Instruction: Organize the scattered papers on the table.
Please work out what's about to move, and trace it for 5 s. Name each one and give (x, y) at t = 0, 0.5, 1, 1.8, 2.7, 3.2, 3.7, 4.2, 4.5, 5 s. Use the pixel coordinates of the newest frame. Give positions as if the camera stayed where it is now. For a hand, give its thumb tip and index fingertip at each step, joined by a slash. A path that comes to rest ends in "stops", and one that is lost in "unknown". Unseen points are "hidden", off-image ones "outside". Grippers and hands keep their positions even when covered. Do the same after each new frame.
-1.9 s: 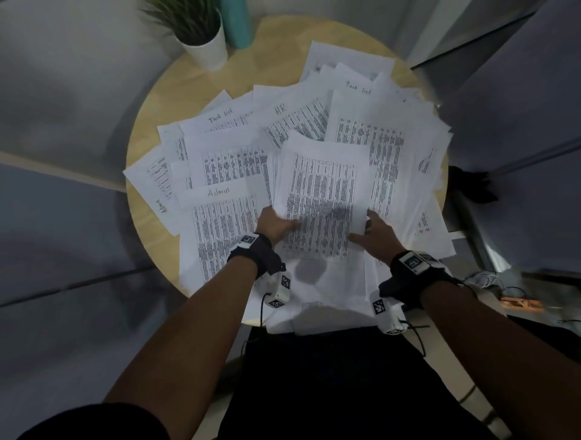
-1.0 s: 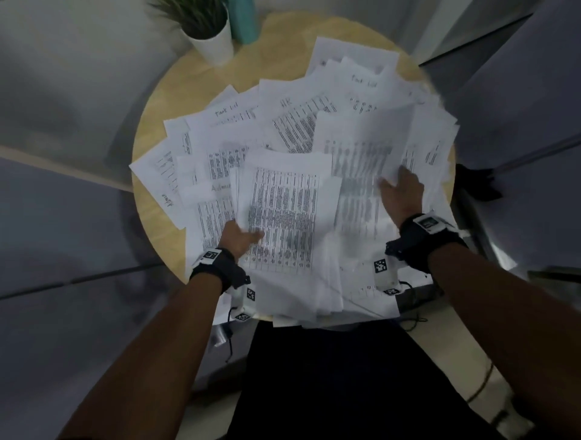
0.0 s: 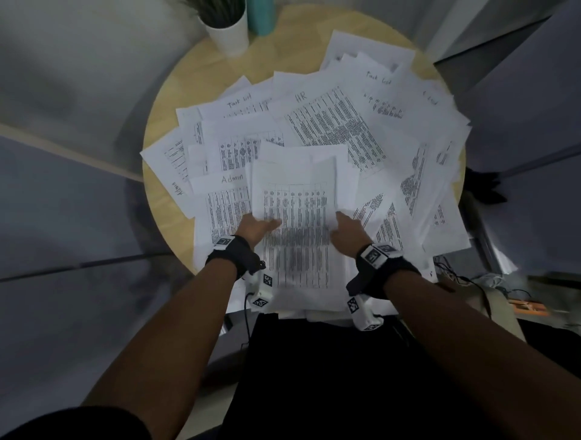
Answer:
stack of gathered papers: (298, 227) (257, 222) (258, 216) (267, 207) (264, 210) (274, 207) (283, 232) (303, 205) stops
printed table sheet: (295, 234) (252, 228) (256, 224) (264, 214) (263, 213) (273, 213) hidden hidden hidden hidden
sheet headed HR: (334, 129) (330, 134) (333, 142) (354, 173) (348, 177) (407, 157) (320, 200) (307, 200) (314, 201) (321, 200)
printed table sheet: hidden hidden hidden hidden hidden hidden (407, 203) (396, 205) (398, 207) (427, 148)
left hand: (287, 215)/(262, 215) (236, 214)/(217, 214) (240, 206)/(221, 205) (251, 196)/(232, 191) (253, 195)/(226, 189) (265, 193)/(237, 188) (277, 175)/(269, 182) (294, 203)/(260, 198) (293, 205)/(277, 210) (296, 202)/(275, 206)
right hand: (335, 229)/(334, 224) (363, 166)/(383, 146) (369, 186)/(397, 162) (393, 207)/(407, 210) (369, 183)/(399, 179) (448, 160)/(447, 157) (357, 204)/(374, 194) (412, 209)/(429, 199) (415, 205)/(449, 190) (471, 149)/(477, 147)

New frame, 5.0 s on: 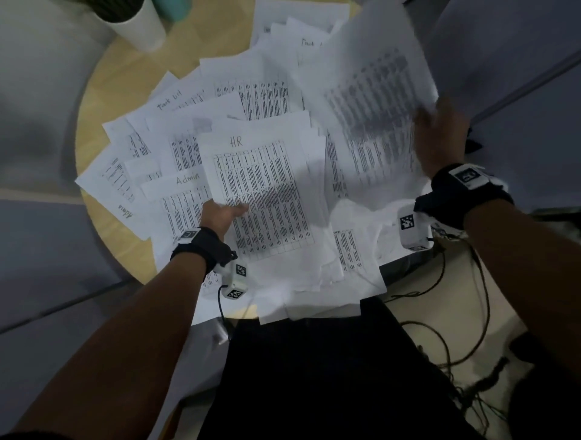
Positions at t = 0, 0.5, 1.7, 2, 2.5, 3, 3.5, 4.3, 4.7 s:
stack of gathered papers: (265, 201) (274, 199) (277, 198) (268, 204) (224, 222) (228, 222) (231, 231) (247, 225) (236, 228)
sheet headed HR: (263, 198) (246, 170) hidden hidden hidden hidden hidden hidden hidden
printed table sheet: (374, 113) (320, 189) (277, 206) (266, 211) (222, 230) (223, 232) (234, 238) hidden hidden
printed table sheet: hidden (379, 123) (392, 134) (367, 170) (339, 213) (325, 220) (317, 141) (246, 235) (235, 234)
sheet headed Task List: hidden hidden hidden hidden (354, 149) (354, 149) (351, 163) (348, 177) (340, 176)
left hand: (252, 200)/(234, 207) (254, 175)/(249, 180) (248, 205)/(247, 197) (242, 207)/(237, 206) (197, 223)/(189, 216) (198, 224)/(188, 214) (211, 223)/(205, 223) (230, 224)/(211, 219) (216, 221)/(195, 219)
right hand: (420, 105)/(427, 101) (352, 169)/(362, 153) (425, 150)/(429, 145) (390, 192)/(403, 186) (372, 224)/(383, 209) (340, 221)/(357, 207) (326, 164)/(344, 141) (366, 204)/(381, 191) (369, 195)/(394, 182)

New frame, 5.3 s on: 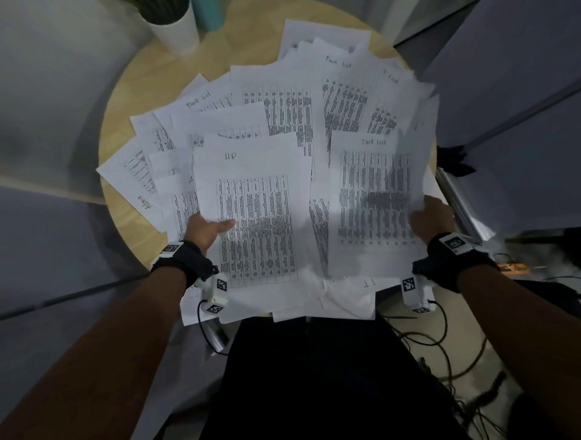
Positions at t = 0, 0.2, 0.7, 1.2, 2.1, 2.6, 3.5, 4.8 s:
stack of gathered papers: (256, 225) (257, 225) (276, 214) (291, 268) (289, 204) (285, 204) (290, 203) (315, 228)
printed table sheet: (256, 231) (257, 231) (276, 215) hidden hidden hidden hidden hidden
sheet headed Task List: (375, 200) (376, 201) (386, 154) (340, 126) (285, 210) (284, 211) (286, 207) hidden
sheet headed Task List: (386, 109) (386, 109) hidden hidden (377, 140) (380, 128) (520, 50) (321, 205)
left hand: (241, 217)/(212, 215) (242, 214)/(219, 214) (254, 203)/(241, 196) (249, 197)/(247, 200) (268, 195)/(261, 193) (270, 195)/(255, 199) (270, 193)/(245, 190) (288, 203)/(281, 203)
right hand: (417, 212)/(418, 209) (401, 203)/(418, 201) (426, 135)/(431, 150) (387, 127)/(399, 114) (377, 176)/(386, 173) (380, 147)/(385, 157) outside/(579, 78) (352, 229)/(362, 202)

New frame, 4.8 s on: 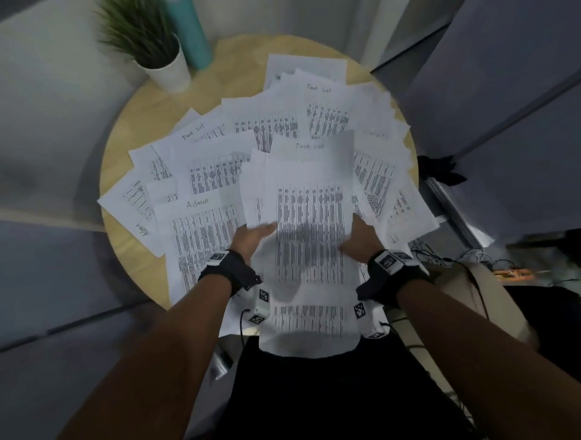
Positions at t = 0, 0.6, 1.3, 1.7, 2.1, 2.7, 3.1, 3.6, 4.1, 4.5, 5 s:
stack of gathered papers: (304, 245) (274, 230) (277, 229) (275, 231) (283, 240) (248, 243) (238, 244) (248, 235) (247, 235) (253, 232) (216, 240)
sheet headed Task List: (310, 222) (273, 141) (275, 140) (274, 140) (274, 142) (247, 144) (233, 149) (243, 140) (255, 139) (247, 133) (197, 150)
sheet marked IT: hidden (354, 240) (377, 193) (386, 190) (287, 244) (246, 252) (237, 252) (246, 243) (238, 239) hidden hidden
printed table sheet: hidden hidden hidden hidden hidden (322, 253) (317, 251) (398, 194) (302, 219) (256, 236) (216, 245)
left hand: (277, 223)/(271, 223) (248, 224)/(239, 218) (251, 221)/(236, 219) (253, 220)/(231, 219) (259, 220)/(249, 218) (223, 235)/(215, 226) (215, 238)/(204, 228) (221, 227)/(209, 218) (224, 194)/(223, 202) (226, 226)/(219, 214) (185, 236)/(175, 228)
right hand: (339, 244)/(348, 217) (360, 224)/(374, 202) (406, 171)/(408, 170) (422, 176)/(431, 168) (315, 231)/(326, 207) (342, 241)/(347, 226) (320, 231)/(327, 226) (439, 197)/(471, 184) (338, 211)/(345, 199) (309, 223)/(311, 213) (284, 229)/(290, 222)

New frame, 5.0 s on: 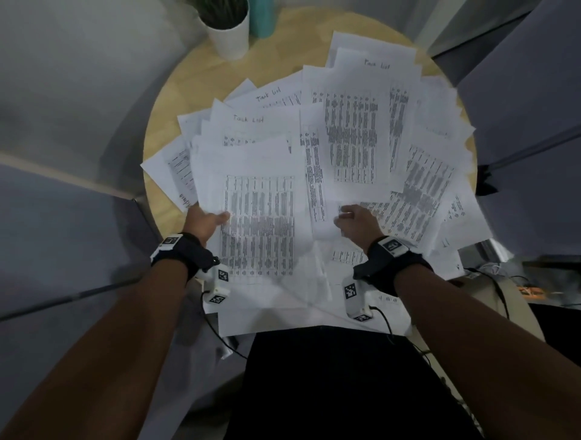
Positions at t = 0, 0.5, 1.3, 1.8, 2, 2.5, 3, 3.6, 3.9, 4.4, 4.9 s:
stack of gathered papers: (259, 222) (264, 226) (262, 193) (285, 185) (286, 186) (300, 188) (268, 205) (261, 212) (268, 211) (260, 218) (266, 218)
sheet headed Task List: (254, 124) (261, 128) (255, 91) (278, 86) (281, 85) (293, 87) (248, 108) (239, 115) (245, 115) (247, 120) (251, 119)
printed table sheet: (258, 227) (265, 232) (265, 199) (286, 190) (287, 191) hidden hidden hidden hidden hidden hidden
sheet headed Task List: (347, 136) (347, 136) (340, 145) (402, 79) (387, 101) (304, 193) (273, 213) (266, 218) (275, 219) (267, 228) (274, 224)
Admin and Task List sheets: hidden hidden hidden hidden hidden hidden (328, 134) (332, 170) (332, 169) (363, 175) (392, 122)
left hand: (230, 214)/(218, 204) (235, 217)/(220, 206) (236, 184)/(225, 170) (262, 173)/(251, 168) (265, 170)/(255, 171) (281, 171)/(265, 170) (244, 195)/(232, 193) (240, 200)/(225, 196) (245, 204)/(232, 194) (237, 209)/(225, 201) (246, 199)/(231, 202)
right hand: (337, 220)/(341, 213) (317, 204)/(324, 202) (361, 164)/(386, 157) (430, 106)/(435, 101) (409, 127)/(412, 126) (336, 185)/(345, 188) (352, 153)/(363, 144) (351, 212)/(364, 215) (339, 213)/(358, 201) (408, 176)/(406, 179) (430, 145)/(439, 135)

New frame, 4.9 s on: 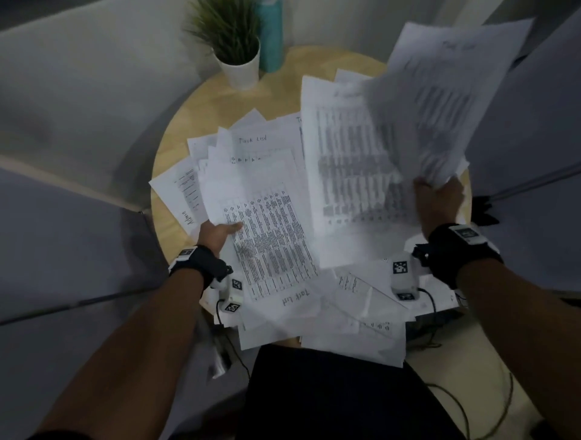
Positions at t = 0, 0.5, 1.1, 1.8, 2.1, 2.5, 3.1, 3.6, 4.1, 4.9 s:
stack of gathered papers: (263, 238) (272, 238) (271, 237) (262, 240) (261, 237) (271, 286) (278, 240) (293, 233) (293, 234) (301, 241)
sheet headed Task List: (254, 145) (258, 146) (262, 145) (257, 146) (251, 148) (256, 148) (265, 148) (302, 141) (302, 143) (302, 149)
Admin and Task List sheets: (386, 154) (293, 220) (272, 243) (262, 249) (263, 246) hidden hidden hidden hidden hidden
printed table sheet: hidden hidden hidden (329, 182) (309, 171) (290, 190) (282, 247) (295, 242) (293, 241) (300, 246)
bunch of printed sheets: (390, 217) (390, 217) (390, 217) (390, 217) (390, 217) (390, 217) (390, 217) (412, 226) (448, 221) (487, 265)
left hand: (245, 219)/(230, 220) (235, 203)/(246, 214) (254, 232)/(238, 221) (245, 231)/(224, 223) (244, 227)/(223, 224) (226, 225)/(224, 231) (254, 234)/(243, 223) (270, 221)/(264, 210) (270, 222)/(257, 214) (277, 226)/(255, 218)
right hand: (420, 178)/(430, 169) (323, 233)/(350, 220) (320, 254)/(339, 252) (325, 220)/(340, 226) (308, 196)/(312, 190) (334, 175)/(336, 175) (318, 238)/(336, 259) (420, 246)/(447, 242) (444, 242)/(449, 241) (509, 295)/(524, 281)

